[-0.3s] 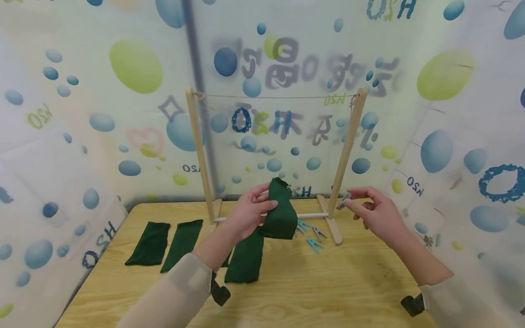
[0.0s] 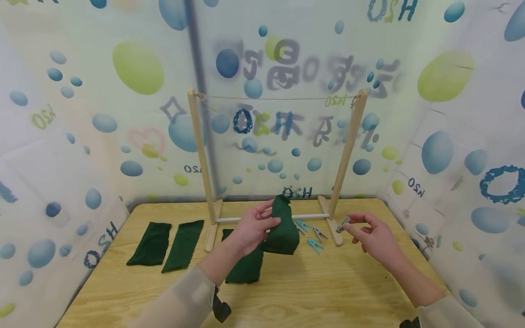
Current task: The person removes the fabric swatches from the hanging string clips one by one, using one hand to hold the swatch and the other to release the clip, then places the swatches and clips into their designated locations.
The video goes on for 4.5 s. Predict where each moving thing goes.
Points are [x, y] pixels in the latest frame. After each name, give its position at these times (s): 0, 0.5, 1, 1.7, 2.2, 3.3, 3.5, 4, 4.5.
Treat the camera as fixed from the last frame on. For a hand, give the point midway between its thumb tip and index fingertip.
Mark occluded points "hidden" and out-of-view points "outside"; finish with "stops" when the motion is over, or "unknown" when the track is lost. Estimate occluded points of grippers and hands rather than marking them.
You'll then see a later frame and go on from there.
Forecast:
dark green fabric swatch: [282, 230] [291, 262] [291, 272] [283, 265] [287, 264] stops
grey clothespin: [343, 225] [338, 250] [338, 256] [336, 258] [336, 256] [335, 251] stops
left hand: [275, 210] [286, 239] [286, 249] [274, 240] [284, 265] [284, 269] stops
right hand: [341, 220] [336, 247] [336, 255] stops

